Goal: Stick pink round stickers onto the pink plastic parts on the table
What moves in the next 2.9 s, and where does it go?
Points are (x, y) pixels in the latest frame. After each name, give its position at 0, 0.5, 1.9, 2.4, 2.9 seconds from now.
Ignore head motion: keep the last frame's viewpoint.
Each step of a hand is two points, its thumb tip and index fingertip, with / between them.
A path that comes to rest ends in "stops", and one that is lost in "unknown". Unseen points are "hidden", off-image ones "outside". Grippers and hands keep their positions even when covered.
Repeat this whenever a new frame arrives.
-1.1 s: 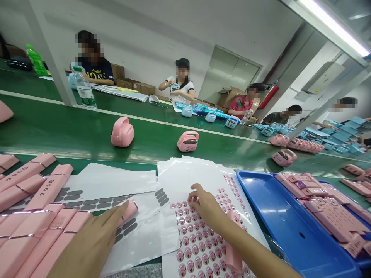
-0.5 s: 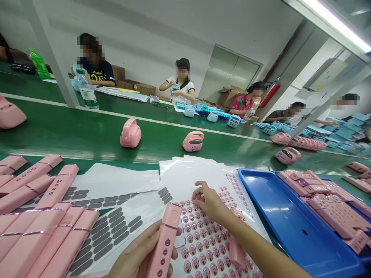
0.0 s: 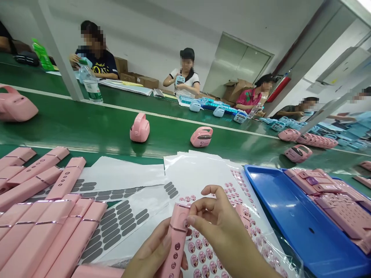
long pink plastic part with silver band: (176, 241) (177, 245) (244, 232) stops
right hand: (192, 214)/(201, 195) (192, 215)/(199, 197) (210, 200)/(202, 184) (202, 211)/(189, 190) (196, 194)/(201, 181)

